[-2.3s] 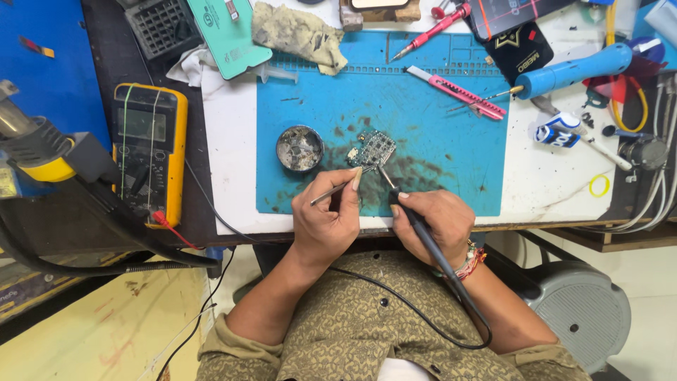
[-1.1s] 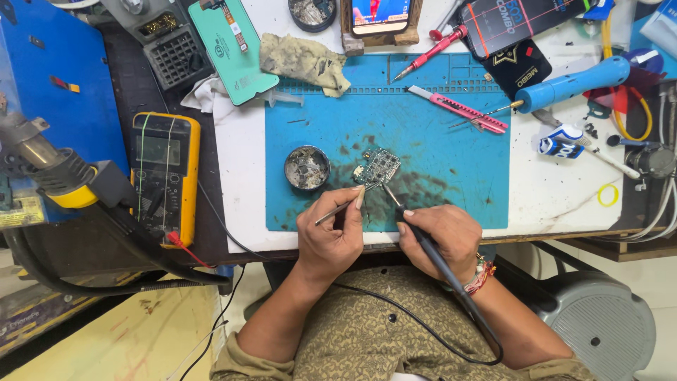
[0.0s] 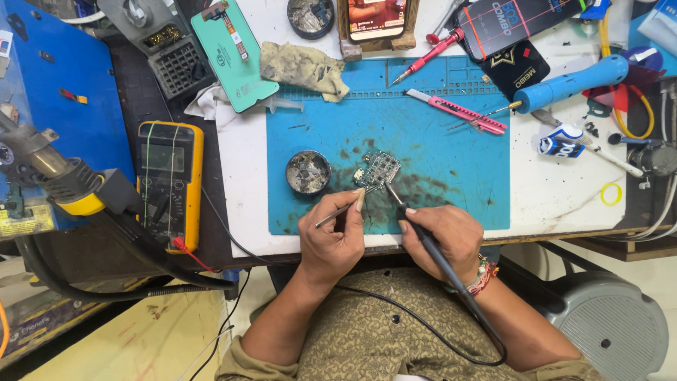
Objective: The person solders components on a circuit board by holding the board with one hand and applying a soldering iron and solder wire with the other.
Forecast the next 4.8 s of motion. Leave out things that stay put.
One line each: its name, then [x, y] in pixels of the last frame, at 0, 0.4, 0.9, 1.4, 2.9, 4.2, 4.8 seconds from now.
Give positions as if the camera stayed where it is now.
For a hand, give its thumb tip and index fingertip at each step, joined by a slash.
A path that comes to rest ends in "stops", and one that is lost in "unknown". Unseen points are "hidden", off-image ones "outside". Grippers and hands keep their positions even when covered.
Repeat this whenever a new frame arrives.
black soldering iron: [431, 246] [429, 249] [430, 248] [429, 251] [440, 259] [439, 255] [438, 252]
metal tweezers: [345, 207] [345, 208] [346, 209] [344, 211] hidden [251, 187] [251, 187]
left hand: [358, 202]/[357, 193] [358, 202]/[357, 194] [357, 203]/[357, 194] [358, 203]/[357, 195] [287, 156]/[209, 131] [361, 53]/[346, 42] [364, 160]/[355, 133]
right hand: [403, 222]/[411, 213] [403, 225]/[411, 214] [403, 225]/[410, 216] [403, 227]/[410, 218] [411, 230]/[415, 219] [412, 227]/[414, 216] [416, 227]/[422, 214]

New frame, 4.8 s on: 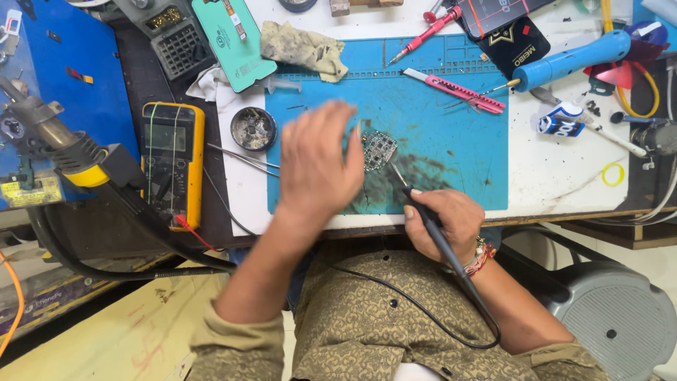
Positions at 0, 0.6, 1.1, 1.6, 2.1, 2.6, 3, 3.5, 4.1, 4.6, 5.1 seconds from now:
left hand: [358, 134]/[349, 106] [374, 185]/[371, 155] stops

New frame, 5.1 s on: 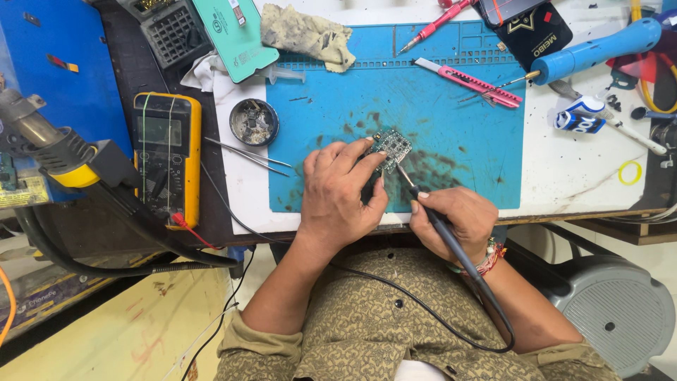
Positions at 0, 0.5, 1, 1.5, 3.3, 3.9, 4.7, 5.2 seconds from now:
black soldering iron: [442, 230] [443, 230] [442, 228] [442, 228] [443, 228] [455, 220] stops

